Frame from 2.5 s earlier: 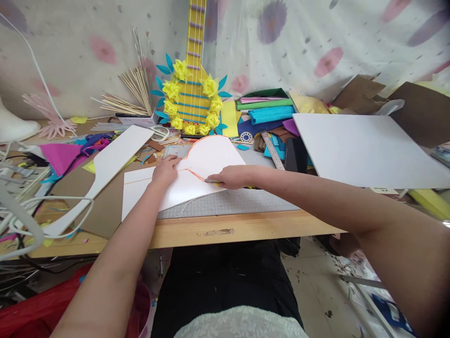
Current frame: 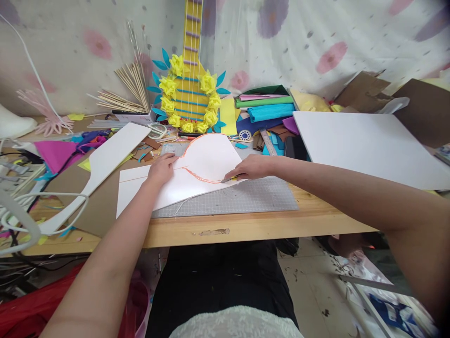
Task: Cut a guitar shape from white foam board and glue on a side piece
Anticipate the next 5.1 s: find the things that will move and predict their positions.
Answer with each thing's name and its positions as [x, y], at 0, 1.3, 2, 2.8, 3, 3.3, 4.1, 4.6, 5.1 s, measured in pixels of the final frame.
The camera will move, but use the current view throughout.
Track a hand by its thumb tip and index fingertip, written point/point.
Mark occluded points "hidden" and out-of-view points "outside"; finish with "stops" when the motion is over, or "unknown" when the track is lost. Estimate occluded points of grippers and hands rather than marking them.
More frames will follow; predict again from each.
guitar-shaped white foam board with orange outline: [209, 158] [204, 159] [204, 159] [204, 158] [204, 158] [204, 159] [205, 161] [206, 162] [215, 165]
white foam board offcut with curved notch: [134, 190] [134, 184] [133, 185] [133, 185] [133, 185] [133, 185] [134, 180] [133, 178] [138, 169]
yellow and black utility knife: [239, 177] [224, 180] [230, 176] [234, 170] [236, 168] [238, 166] [254, 153] [248, 150] [275, 164]
left hand: [170, 163]/[179, 158] [188, 159]/[179, 150] [188, 159]/[179, 151] unknown
right hand: [237, 179]/[225, 178] [224, 182]/[211, 181] [232, 177]/[218, 179] [236, 169]/[234, 171] [238, 168]/[235, 169] [240, 166]/[236, 167] [257, 154]/[255, 155] [246, 155]/[246, 147] [227, 128]/[228, 129]

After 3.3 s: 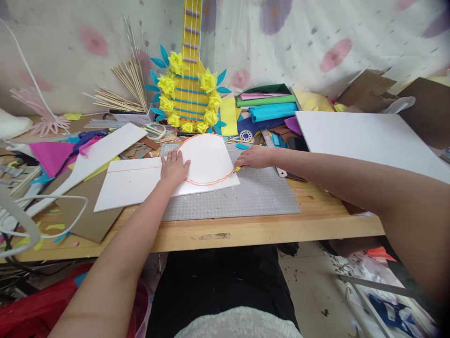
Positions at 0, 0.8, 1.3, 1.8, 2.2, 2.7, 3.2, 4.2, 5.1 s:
guitar-shaped white foam board with orange outline: [205, 160] [205, 162] [206, 163] [216, 167] [216, 163] [213, 158] [212, 163] [214, 154] [201, 147]
white foam board offcut with curved notch: [131, 188] [132, 183] [132, 181] [136, 172] [153, 146] [176, 115] [173, 120] [172, 112] [159, 101]
yellow and black utility knife: [240, 168] [256, 155] [250, 152] [278, 167] stops
right hand: [241, 167]/[237, 169] [258, 155]/[257, 156] [247, 156]/[247, 148] [228, 129]/[228, 130] [245, 126]/[244, 134] [252, 146]/[250, 153] [249, 148]/[248, 155] [257, 145]/[254, 149] [246, 144]/[243, 149]

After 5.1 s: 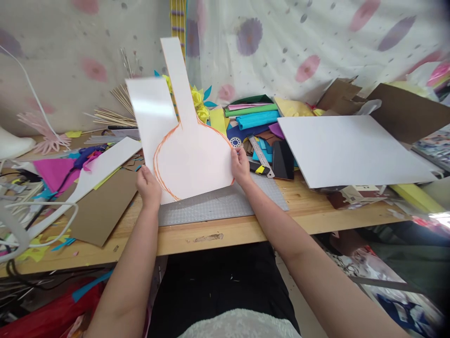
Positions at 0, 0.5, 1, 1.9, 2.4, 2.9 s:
guitar-shaped white foam board with orange outline: [193, 156] [196, 149] [199, 149] [223, 109] [215, 149] [212, 153]
white foam board offcut with curved notch: [153, 117] [149, 78] [152, 80] [107, 69] [58, 122] [116, 151]
left hand: [143, 166]/[153, 171] [151, 162]/[163, 166] [154, 161]/[165, 167] [94, 151]/[115, 162] [108, 173]/[120, 169] [142, 167]/[126, 164]
right hand: [233, 150]/[231, 155] [235, 144]/[235, 150] [237, 145]/[237, 151] [275, 113]/[270, 122] [249, 147]/[248, 153] [247, 148]/[248, 153]

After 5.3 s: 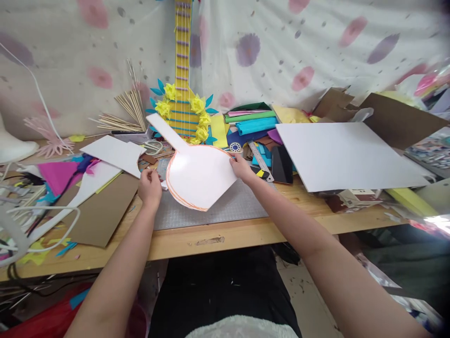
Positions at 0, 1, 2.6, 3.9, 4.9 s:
guitar-shaped white foam board with orange outline: [198, 175] [206, 196] stops
yellow and black utility knife: [259, 172] [235, 160] hidden [209, 161] [217, 162]
left hand: [156, 172]/[158, 174] [199, 184]/[201, 177] [199, 182]/[201, 174] stops
right hand: [229, 160]/[226, 156] [238, 163]/[237, 159] unknown

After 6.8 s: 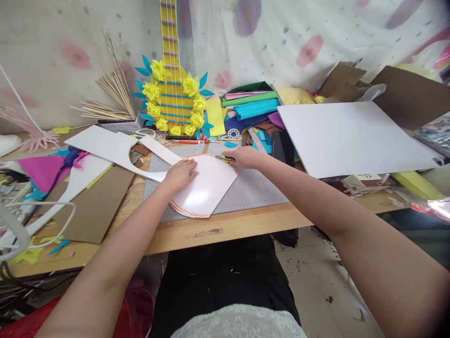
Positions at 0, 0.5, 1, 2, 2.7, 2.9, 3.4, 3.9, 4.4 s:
yellow and black utility knife: [227, 159] [220, 147] [217, 149] [227, 155] [233, 164] [234, 166] [236, 171] [236, 159] [203, 151]
left hand: [196, 172]/[197, 163] [191, 152]/[191, 142] unknown
right hand: [230, 162]/[223, 155] [221, 150]/[213, 143] [219, 151]/[211, 145] [229, 158]/[222, 152] [235, 165]/[230, 157] [236, 168]/[232, 158] [240, 172]/[236, 163] [237, 162]/[233, 151] [207, 152]/[197, 145]

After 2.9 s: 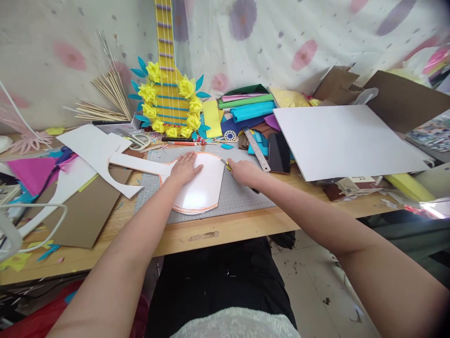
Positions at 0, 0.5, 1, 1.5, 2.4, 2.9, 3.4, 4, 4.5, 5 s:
guitar-shaped white foam board with orange outline: [193, 181] [192, 181] [192, 182] [195, 186] [195, 187] [197, 187] [199, 185] [197, 186] [199, 192] [198, 192]
yellow and black utility knife: [231, 169] [233, 173] [233, 162] [199, 154] [196, 152] [217, 152] [226, 147] [225, 152] [204, 152] [191, 157]
left hand: [201, 165]/[195, 154] [201, 166]/[196, 154] [201, 166]/[194, 154] [201, 175]/[204, 167] [201, 176]/[204, 168] [190, 165]/[185, 158] [193, 159]/[187, 150] [192, 161]/[186, 152] [191, 173]/[195, 171] [192, 174]/[195, 170]
right hand: [232, 170]/[229, 160] [237, 175]/[233, 165] [234, 165]/[229, 154] [203, 155]/[193, 147] [201, 152]/[191, 151] [208, 157]/[208, 147] [209, 150]/[213, 148] [207, 152]/[210, 150] [203, 157]/[206, 152] [193, 160]/[194, 155]

